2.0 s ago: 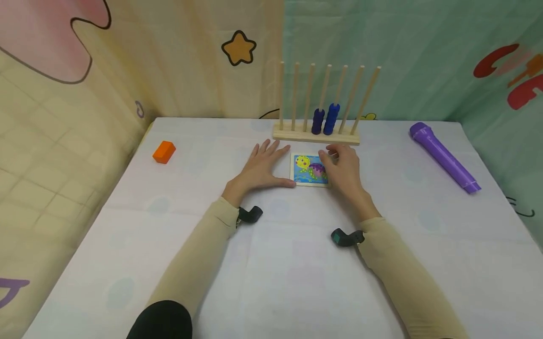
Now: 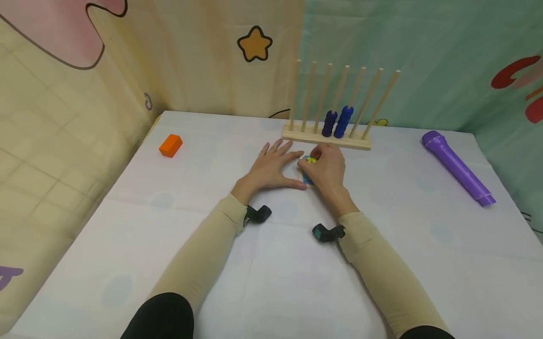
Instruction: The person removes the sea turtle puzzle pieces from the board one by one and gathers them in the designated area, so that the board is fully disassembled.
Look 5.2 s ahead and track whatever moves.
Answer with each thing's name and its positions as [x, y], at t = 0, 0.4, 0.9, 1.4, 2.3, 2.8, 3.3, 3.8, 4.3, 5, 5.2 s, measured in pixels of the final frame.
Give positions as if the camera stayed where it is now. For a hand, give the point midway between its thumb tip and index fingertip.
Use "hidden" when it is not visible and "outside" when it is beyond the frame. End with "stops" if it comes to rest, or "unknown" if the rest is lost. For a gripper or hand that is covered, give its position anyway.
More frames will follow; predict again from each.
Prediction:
blue and yellow puzzle piece with turtle's face: [310, 160] [311, 161] [310, 159] [312, 156] [349, 160] [348, 159] [356, 160] stops
right hand: [306, 158] [307, 158] [311, 155] [314, 149] [353, 153] [350, 154] [353, 158] [355, 152] [320, 160] stops

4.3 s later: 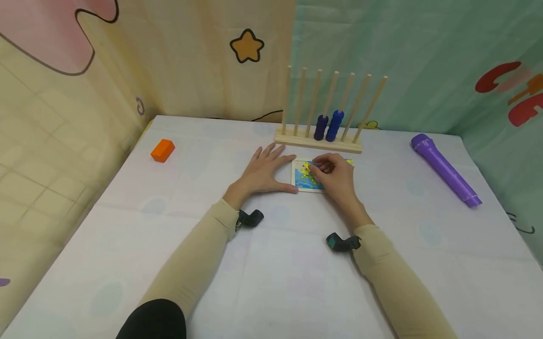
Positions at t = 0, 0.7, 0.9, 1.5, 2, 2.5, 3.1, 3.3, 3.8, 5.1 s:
blue puzzle piece with yellow patch: [311, 166] [311, 166] [311, 166] [311, 166] [313, 164] [316, 165] [314, 164] [314, 164] [318, 161] [367, 165]
right hand: [312, 163] [309, 167] [308, 165] [307, 164] [308, 162] [309, 159] [306, 164] [307, 163] [311, 159] [365, 160]

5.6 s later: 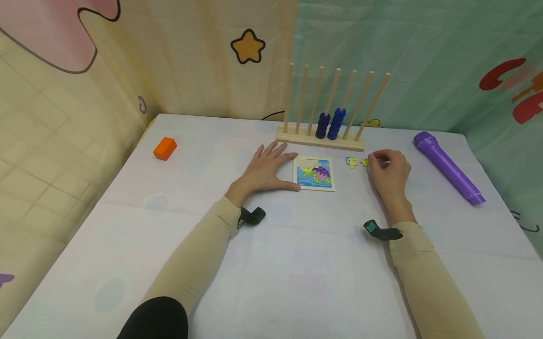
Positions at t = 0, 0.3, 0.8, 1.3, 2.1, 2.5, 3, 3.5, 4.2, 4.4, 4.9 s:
blue corner puzzle piece with purple patch: [325, 165] [325, 165] [325, 165] [325, 165] [325, 163] [326, 163] [326, 164] [327, 164] [328, 164] [334, 167] [373, 161]
right hand: [372, 154] [367, 154] [355, 154] [322, 158] [322, 159] [322, 158] [322, 159] [320, 160] [325, 163] [334, 157] [379, 149]

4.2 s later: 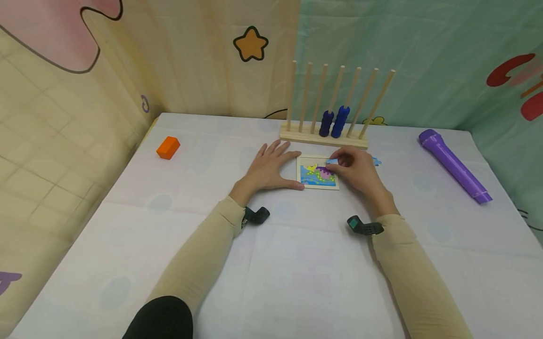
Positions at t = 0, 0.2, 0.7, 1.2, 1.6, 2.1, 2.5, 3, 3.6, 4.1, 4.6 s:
blue corner puzzle piece with purple patch: [332, 163] [338, 166] [378, 160] [389, 163] stops
right hand: [329, 162] [337, 155] [383, 147] [396, 153] [398, 150] [380, 145] [353, 147] [316, 159] [306, 167] stops

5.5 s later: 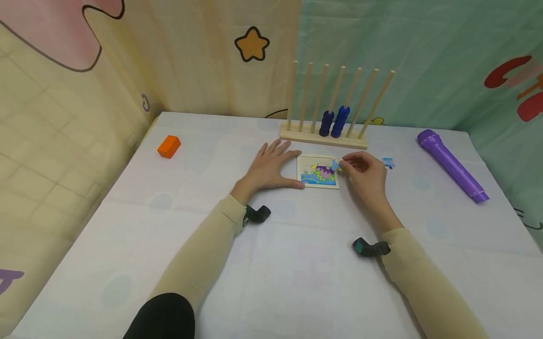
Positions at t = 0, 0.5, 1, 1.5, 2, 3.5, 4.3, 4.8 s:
blue puzzle piece with yellow-green flipper: [337, 166] [354, 171] [355, 171] [360, 171] stops
right hand: [342, 159] [361, 163] [365, 165] [363, 165] [346, 163] [314, 167] [317, 162] [321, 158]

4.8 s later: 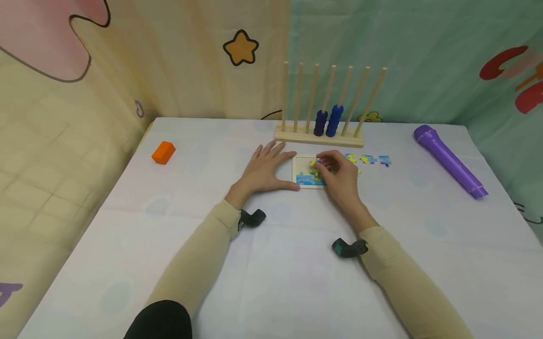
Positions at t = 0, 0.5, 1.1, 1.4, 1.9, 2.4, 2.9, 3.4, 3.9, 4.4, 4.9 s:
yellow, green and purple puzzle piece: [316, 167] [333, 164] [367, 170] stops
right hand: [316, 159] [337, 155] [372, 163] [373, 163] [370, 169] [372, 165] [346, 165] [316, 166] stops

